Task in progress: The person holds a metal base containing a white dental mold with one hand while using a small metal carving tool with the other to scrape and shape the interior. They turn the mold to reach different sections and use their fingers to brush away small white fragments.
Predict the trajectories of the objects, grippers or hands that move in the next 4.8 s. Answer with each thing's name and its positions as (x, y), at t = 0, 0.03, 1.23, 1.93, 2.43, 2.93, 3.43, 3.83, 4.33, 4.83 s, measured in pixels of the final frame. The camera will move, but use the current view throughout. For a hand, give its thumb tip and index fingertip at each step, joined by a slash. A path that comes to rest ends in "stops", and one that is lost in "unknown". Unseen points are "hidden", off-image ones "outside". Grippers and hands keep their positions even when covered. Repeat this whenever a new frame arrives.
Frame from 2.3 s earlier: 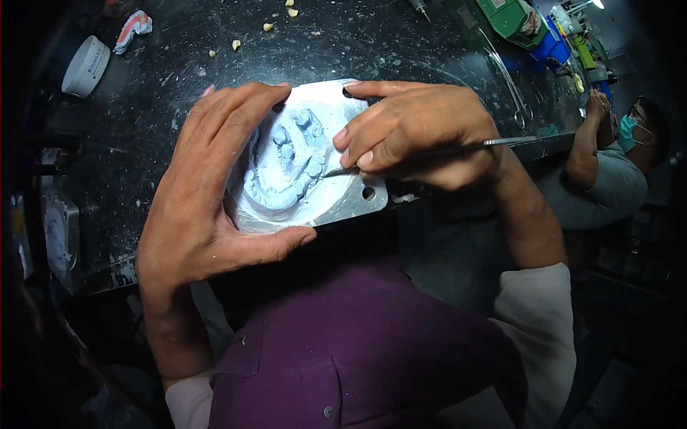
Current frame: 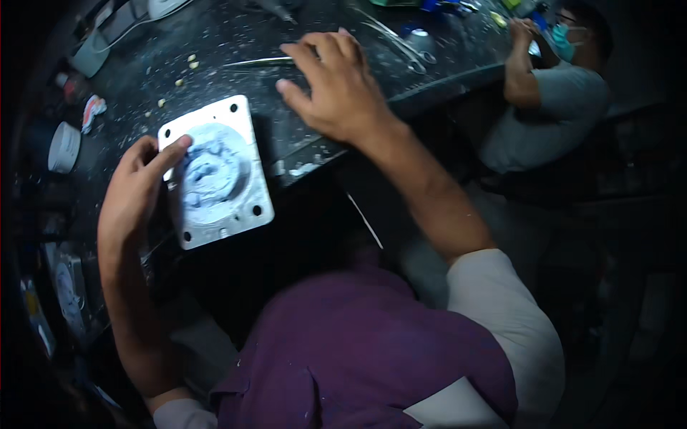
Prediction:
metal flask half with blue dental mold: (216, 172) (209, 173) (272, 259) (263, 261) (273, 254) (273, 258) (270, 262) (270, 262) (251, 278) (181, 197)
knife with a thick gray handle: hidden hidden (348, 275) (434, 235) (325, 280) (305, 269) (300, 279) (299, 278) (387, 183) (335, 180)
left hand: (182, 136)/(171, 158) (175, 139)/(167, 161) (236, 253)/(235, 246) (234, 254)/(227, 249) (239, 249)/(240, 246) (239, 253)/(241, 248) (238, 256)/(237, 255) (238, 258)/(236, 255) (222, 280)/(217, 261) (101, 202)/(123, 175)
right hand: (288, 82)/(291, 47) (279, 92)/(284, 48) (349, 292)/(351, 272) (418, 275)/(424, 249) (325, 294)/(330, 276) (297, 284)/(308, 267) (298, 299)/(307, 278) (298, 294)/(306, 275) (399, 195)/(383, 182) (321, 184)/(340, 160)

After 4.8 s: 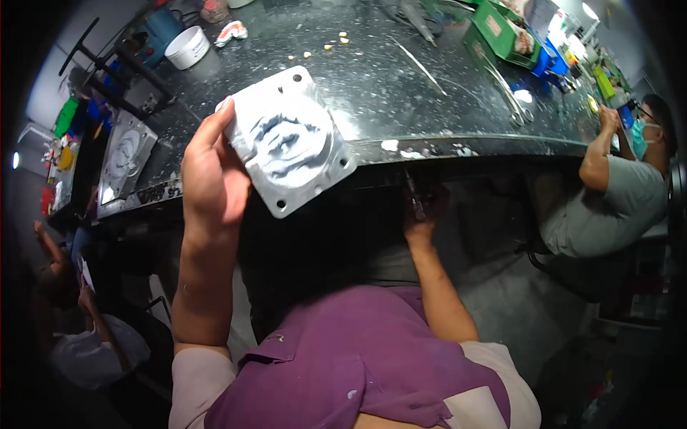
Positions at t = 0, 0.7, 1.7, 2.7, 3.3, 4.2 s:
metal flask half with blue dental mold: (288, 140) (270, 116) (287, 116) (206, 73) stops
metal flask half with white dental mold: (127, 158) (127, 158) (127, 158) (171, 163) (241, 130) (246, 128)
thin metal carving tool: (422, 69) (412, 66) (410, 86) (386, 163) (283, 159) hidden
left hand: (219, 101)/(249, 92) (260, 155)/(227, 136) (280, 164)/(269, 63) (187, 204)/(148, 147) (251, 165)/(207, 108) (248, 168)/(202, 103)
right hand: (400, 196)/(426, 182) (435, 81)/(439, 75) (404, 87)/(415, 73) (403, 277)/(367, 113) (290, 161)/(295, 165) (229, 69)/(248, 62)

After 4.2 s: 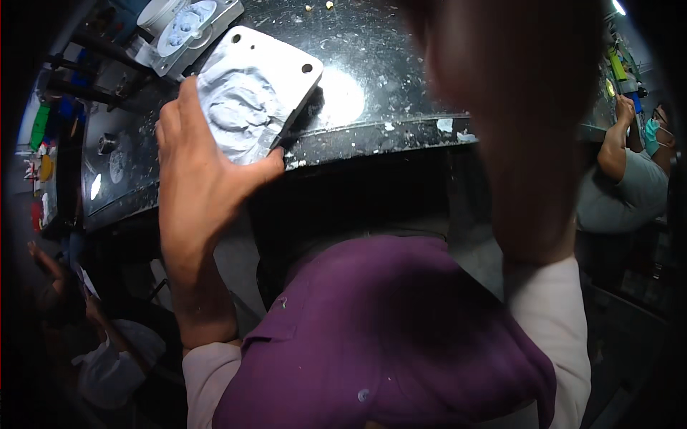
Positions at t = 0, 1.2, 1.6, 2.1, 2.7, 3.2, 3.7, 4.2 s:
metal flask half with white dental mold: (254, 100) (264, 120) (256, 117) (259, 117) (270, 126) stops
thin metal carving tool: hidden (393, 110) (380, 95) (354, 134) (412, 177) (425, 181) (381, 174) (381, 176)
left hand: (258, 148)/(190, 75) (212, 92)/(207, 115) (214, 100)/(239, 108) (223, 168)/(218, 179) (327, 222)/(213, 76) (318, 216)/(227, 77) stops
right hand: (238, 20)/(263, 10) (339, 107)/(322, 82) (333, 93)/(308, 74) (303, 135)/(284, 110) (328, 174)/(324, 173) (324, 180)/(323, 182) (319, 179)/(315, 176) (311, 178)/(308, 176)

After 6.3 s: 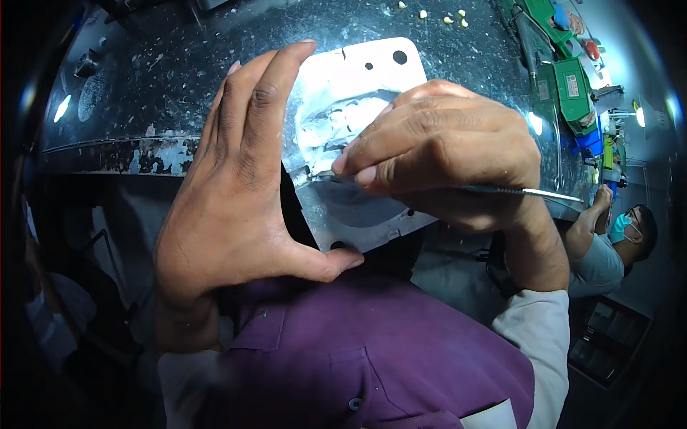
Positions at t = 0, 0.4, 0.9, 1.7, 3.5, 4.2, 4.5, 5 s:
metal flask half with white dental mold: (360, 145) (362, 146) (362, 148) (363, 146) (376, 157) (388, 131) (391, 137) (385, 133)
thin metal carving tool: (467, 188) (468, 164) (479, 167) (461, 173) (483, 215) (465, 329) (431, 238) (441, 282)
left hand: (322, 239)/(314, 42) (323, 237)/(311, 43) (327, 242)/(314, 45) (327, 242)/(315, 43) (354, 246)/(315, 56) (355, 188)/(326, 67) (385, 222)/(334, 69) (383, 214)/(330, 59)
right hand: (376, 193)/(376, 184) (382, 175)/(385, 162) (388, 171)/(391, 158) (390, 165)/(394, 158) (387, 175)/(394, 172) (365, 179)/(389, 210) (375, 193)/(384, 178) (364, 181)/(376, 178)

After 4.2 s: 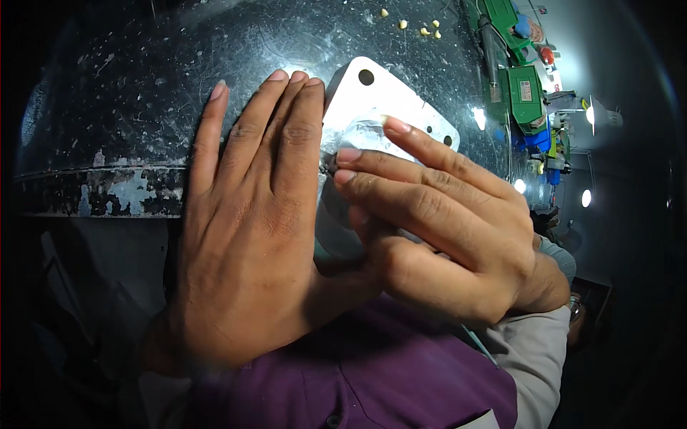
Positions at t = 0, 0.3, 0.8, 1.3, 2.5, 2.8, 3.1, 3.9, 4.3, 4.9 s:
metal flask half with white dental mold: (376, 156) (379, 162) (375, 159) (383, 161) (365, 181) (404, 161) (388, 174) (388, 175) (390, 173) (390, 170)
thin metal carving tool: (472, 338) (432, 265) (446, 304) (437, 315) (427, 256) (459, 231) (421, 292) (410, 256) (447, 250) (494, 339)
left hand: (335, 211)/(313, 81) (368, 243)/(323, 85) (365, 235)/(326, 76) (367, 232)/(321, 83) (289, 243)/(337, 67) (347, 248)/(401, 66) (356, 282)/(372, 63) (336, 259)/(380, 66) (333, 261)/(377, 67) (341, 253)/(379, 61)
right hand: (361, 211)/(387, 240) (368, 222)/(388, 213) (358, 211)/(378, 213) (362, 216)/(384, 239) (359, 250)/(379, 247) (395, 221)/(416, 217) (362, 253)/(375, 252) (375, 240)/(395, 246) (382, 236)/(403, 233) (383, 234)/(408, 252)

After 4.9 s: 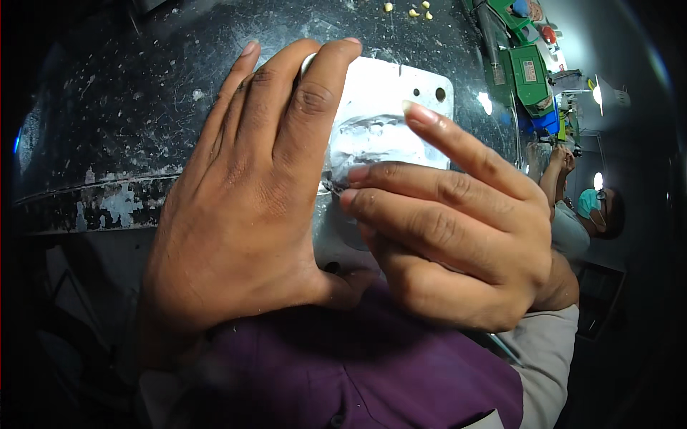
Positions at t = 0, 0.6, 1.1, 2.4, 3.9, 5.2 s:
metal flask half with white dental mold: (378, 159) (359, 171) (356, 183) (377, 189) (372, 197) (370, 184)
thin metal carving tool: (499, 343) (463, 175) (479, 186) (502, 115) (546, 227) (534, 233)
left hand: (337, 251)/(353, 43) (325, 266)/(281, 82) (349, 271)/(311, 117) (349, 260)/(330, 119) (361, 268)/(330, 130) (355, 260)/(323, 116)
right hand: (374, 229)/(401, 248) (405, 171)/(417, 159) (410, 176)/(415, 180) (445, 154)/(448, 144) (413, 184)/(450, 196) (401, 160)/(422, 169)

